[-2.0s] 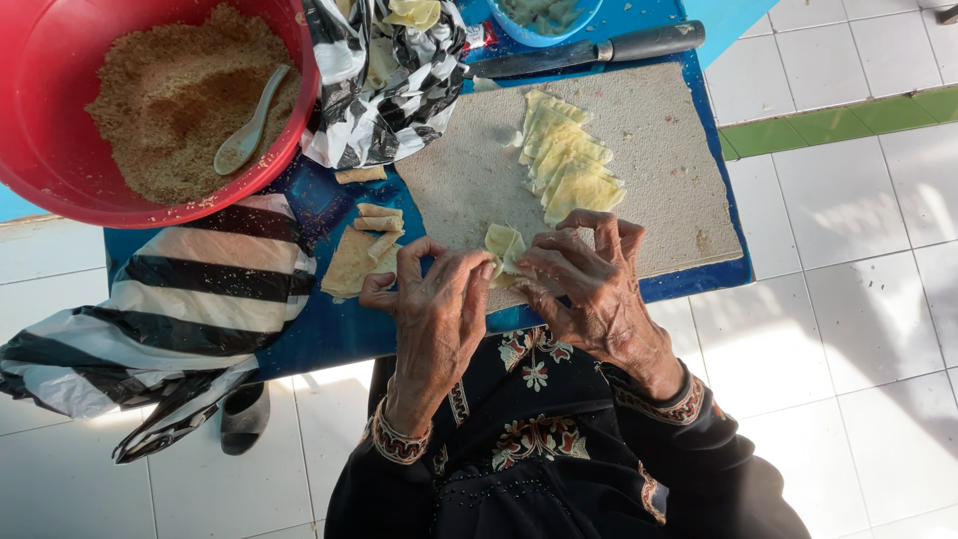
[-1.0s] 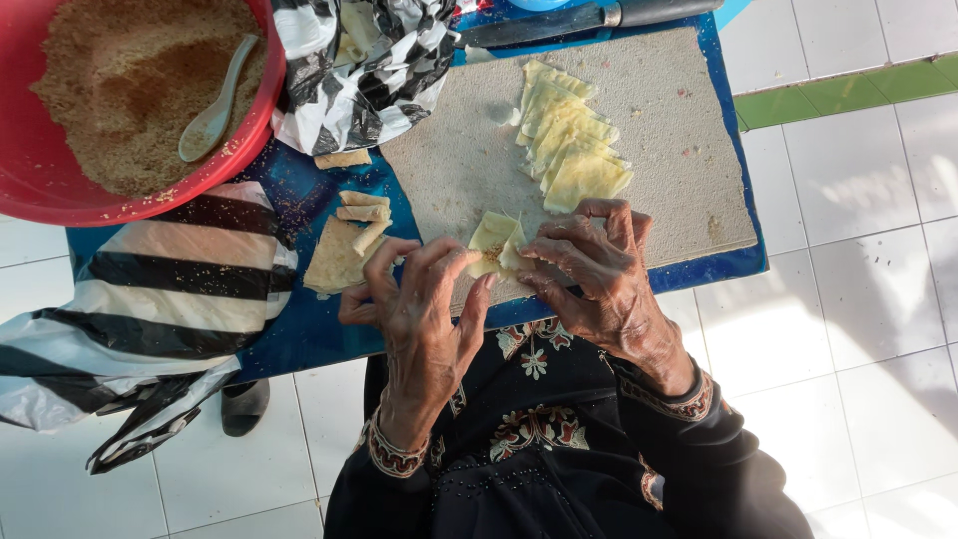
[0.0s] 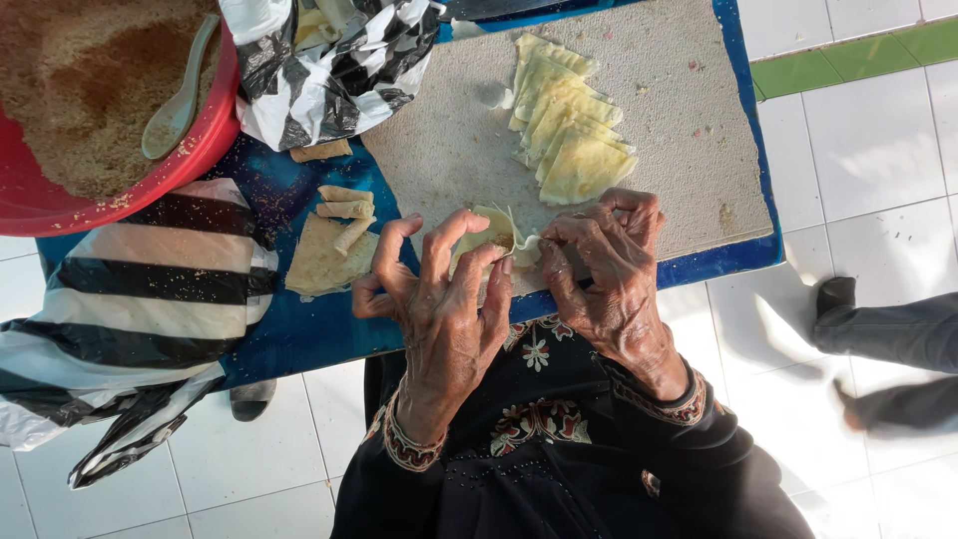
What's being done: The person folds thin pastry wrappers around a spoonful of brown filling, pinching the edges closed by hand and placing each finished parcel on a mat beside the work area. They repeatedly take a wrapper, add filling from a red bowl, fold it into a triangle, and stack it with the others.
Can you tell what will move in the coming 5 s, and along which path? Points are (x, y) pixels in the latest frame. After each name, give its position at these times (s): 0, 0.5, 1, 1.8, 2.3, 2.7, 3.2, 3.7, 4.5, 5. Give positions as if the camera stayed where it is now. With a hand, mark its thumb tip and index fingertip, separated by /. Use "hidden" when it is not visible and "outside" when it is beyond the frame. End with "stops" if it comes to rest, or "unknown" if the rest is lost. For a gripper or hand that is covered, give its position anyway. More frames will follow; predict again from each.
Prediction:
filled pastry wrapper: (495, 237) (502, 236) (503, 236) (521, 233) (532, 232) (528, 229) (523, 236) (523, 234) (515, 235) (512, 234)
left hand: (502, 271)/(499, 254) (506, 263)/(495, 252) (501, 262)/(493, 247) (510, 254)/(495, 249) (515, 257)/(503, 254) (511, 255)/(502, 249) (538, 281)/(510, 227) (533, 272)/(502, 234) (531, 291)/(532, 266) (538, 296)/(530, 269)
right hand: (546, 245)/(552, 233) (561, 249)/(559, 212) (532, 229)/(536, 209) (556, 229)/(562, 208) (569, 247)/(568, 219) (581, 285)/(540, 250) (550, 281)/(555, 246) (539, 260)/(558, 233) (543, 254)/(550, 232) (536, 254)/(550, 238)

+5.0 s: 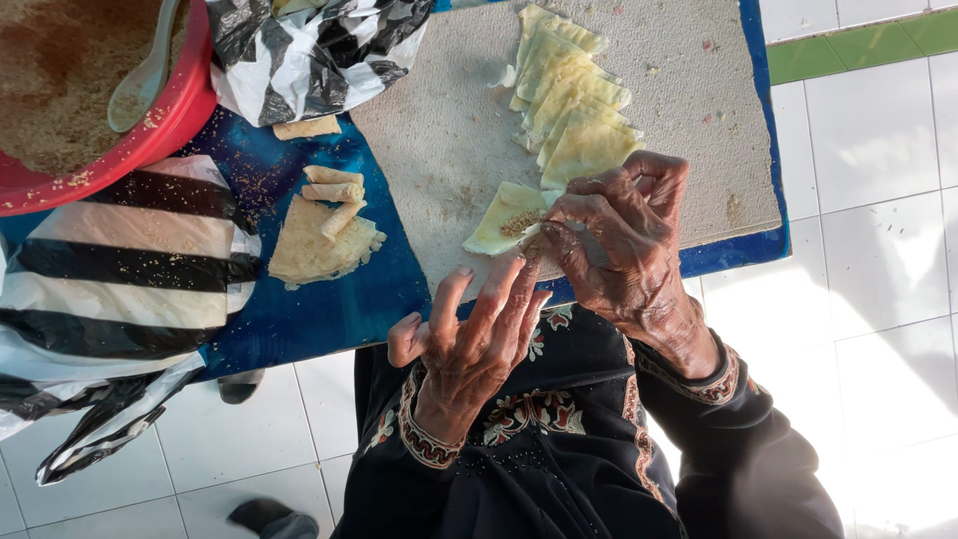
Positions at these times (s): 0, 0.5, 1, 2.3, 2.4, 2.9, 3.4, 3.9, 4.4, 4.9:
filled pastry wrapper: (510, 222) (508, 220) (503, 214) (495, 212) (495, 212) (496, 209) (496, 208) (494, 207) (499, 215) (503, 221)
left hand: (537, 287)/(529, 259) (533, 291)/(519, 261) (540, 294)/(525, 255) (528, 292)/(487, 256) (525, 290)/(485, 255) (526, 289)/(485, 249) (536, 291)/(497, 243) (534, 288)/(495, 244) (524, 288)/(476, 243) (499, 254)/(461, 235)
right hand: (536, 244)/(551, 228) (530, 272)/(532, 233) (532, 243)/(538, 215) (505, 258)/(511, 219) (502, 263)/(508, 226) (514, 225)/(525, 204) (506, 234)/(518, 208) (506, 230)/(517, 203) (514, 257)/(517, 231) (515, 268)/(513, 244)

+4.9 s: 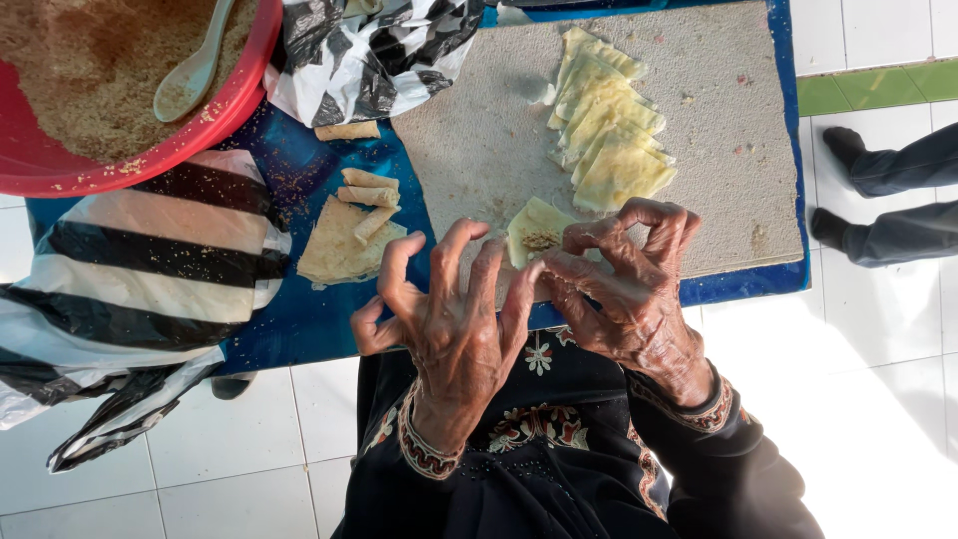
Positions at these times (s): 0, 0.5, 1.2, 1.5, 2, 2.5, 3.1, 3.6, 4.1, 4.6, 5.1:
left hand: (532, 269)/(495, 248) (527, 263)/(518, 240) (526, 263)/(514, 238) (525, 262)/(516, 239) (530, 264)/(521, 241) (533, 271)/(527, 245) (527, 261)/(510, 238) (510, 253)/(499, 240) (515, 282)/(528, 246) (522, 272)/(529, 245) (521, 276)/(528, 243)
right hand: (544, 284)/(546, 259) (615, 267)/(601, 236) (599, 273)/(580, 254) (582, 259)/(571, 225) (570, 266)/(575, 245) (550, 263)/(556, 231) (552, 277)/(552, 244) (558, 277)/(544, 247) (573, 280)/(554, 251) (564, 277)/(550, 243) (560, 255)/(562, 231)

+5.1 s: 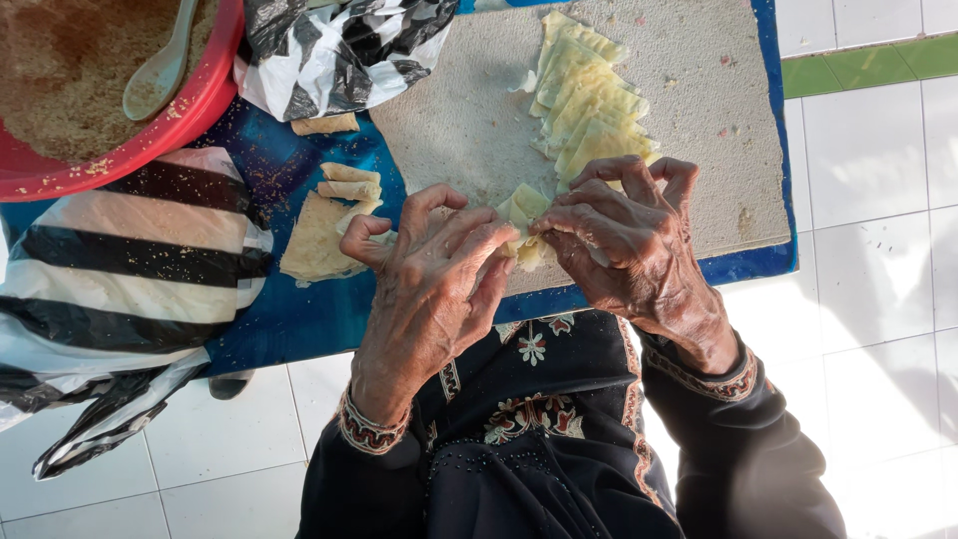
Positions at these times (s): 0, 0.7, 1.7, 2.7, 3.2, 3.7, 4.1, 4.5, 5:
filled pastry wrapper: (525, 223) (531, 224) (527, 215) (525, 211) (524, 210) (514, 215) (511, 216) (520, 206) (530, 202)
left hand: (505, 267)/(510, 234) (514, 245)/(508, 228) (514, 242)/(509, 229) (519, 255)/(516, 228) (513, 260)/(505, 218) (522, 285)/(520, 250) (518, 272)/(510, 241) (506, 234)/(511, 216) (520, 232)/(530, 213)
right hand: (545, 245)/(545, 221) (546, 276)/(537, 229) (542, 247)/(545, 218) (530, 254)/(536, 216) (540, 237)/(541, 210) (533, 236)/(539, 213) (531, 228)/(536, 205) (532, 227)/(539, 207) (541, 239)/(544, 213)

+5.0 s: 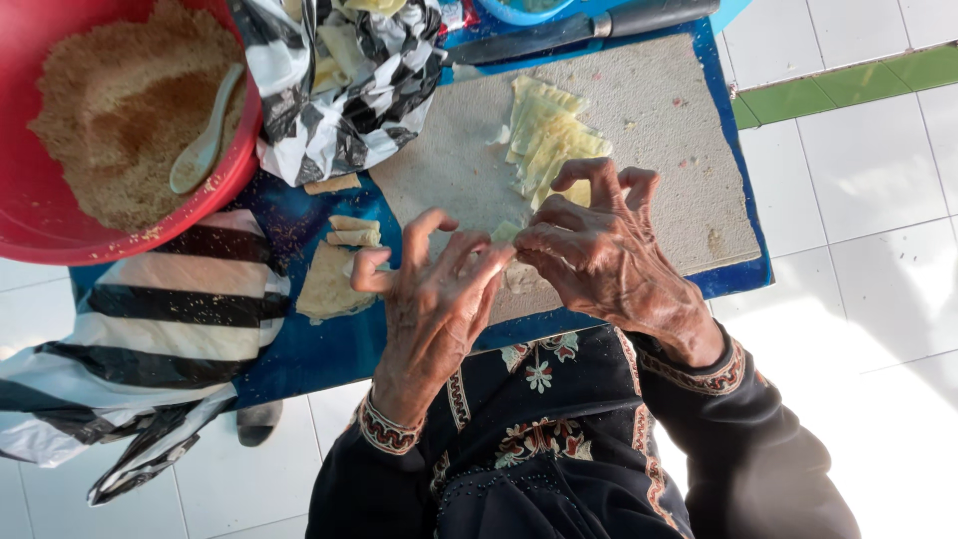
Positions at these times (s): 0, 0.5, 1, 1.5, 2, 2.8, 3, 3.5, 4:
left hand: (501, 263)/(508, 246) (505, 261)/(503, 238) (508, 254)/(502, 238) (504, 250)/(496, 244) (498, 247)/(494, 238) (500, 252)/(499, 232) (497, 257)/(496, 236) (495, 256)/(499, 232) (491, 246)/(482, 204)
right hand: (521, 268)/(521, 245) (527, 256)/(521, 228) (549, 293)/(541, 264) (546, 296)/(540, 256) (527, 313)/(523, 268) (517, 265)/(532, 232) (512, 267)/(523, 229) (511, 249)/(513, 223) (527, 251)/(511, 221)

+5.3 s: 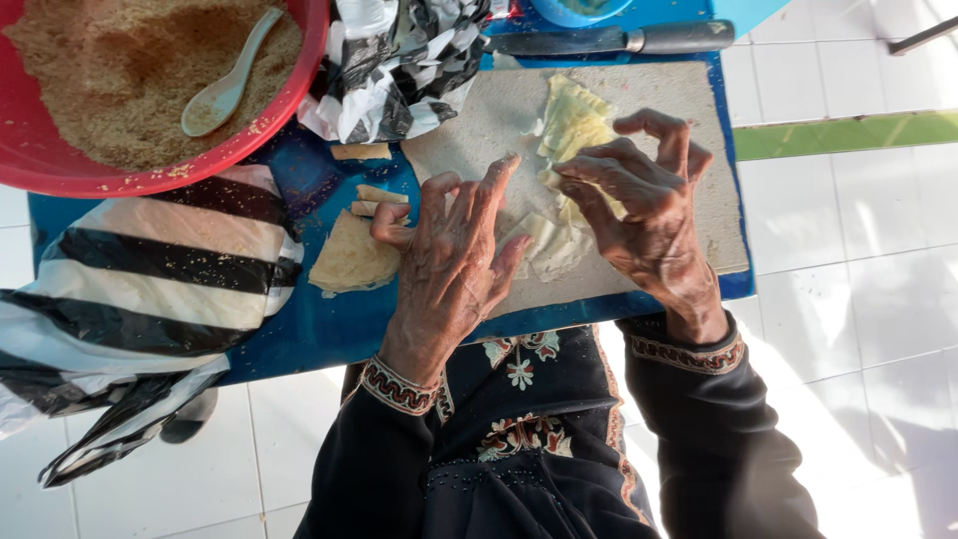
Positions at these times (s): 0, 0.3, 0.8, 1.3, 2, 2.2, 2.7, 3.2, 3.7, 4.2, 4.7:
filled pastry wrapper: (549, 178) (554, 224) (557, 226) (539, 230) (350, 221) stops
thin translucent pastry wrapper: (551, 246) (551, 246) (551, 246) (551, 246) (551, 246) (551, 246) (531, 277) (557, 316) (520, 253) stops
left hand: (525, 242)/(511, 154) (552, 255)/(560, 201) (538, 243)/(547, 213) (535, 244)/(538, 229) (511, 274)/(501, 236) (524, 287)/(521, 238) (531, 298)/(512, 245) (543, 332)/(534, 318) (494, 263)/(488, 238) (515, 283)/(490, 241) (526, 290)/(477, 238)
right hand: (556, 189)/(562, 167) (560, 244)/(569, 219) (557, 252)/(571, 212) (584, 256)/(600, 236) (567, 300)/(572, 284) (559, 259)/(566, 244) (550, 271)/(549, 250) (576, 313)/(574, 281) (538, 224)/(544, 200) (624, 112)/(620, 62) (580, 57)/outside

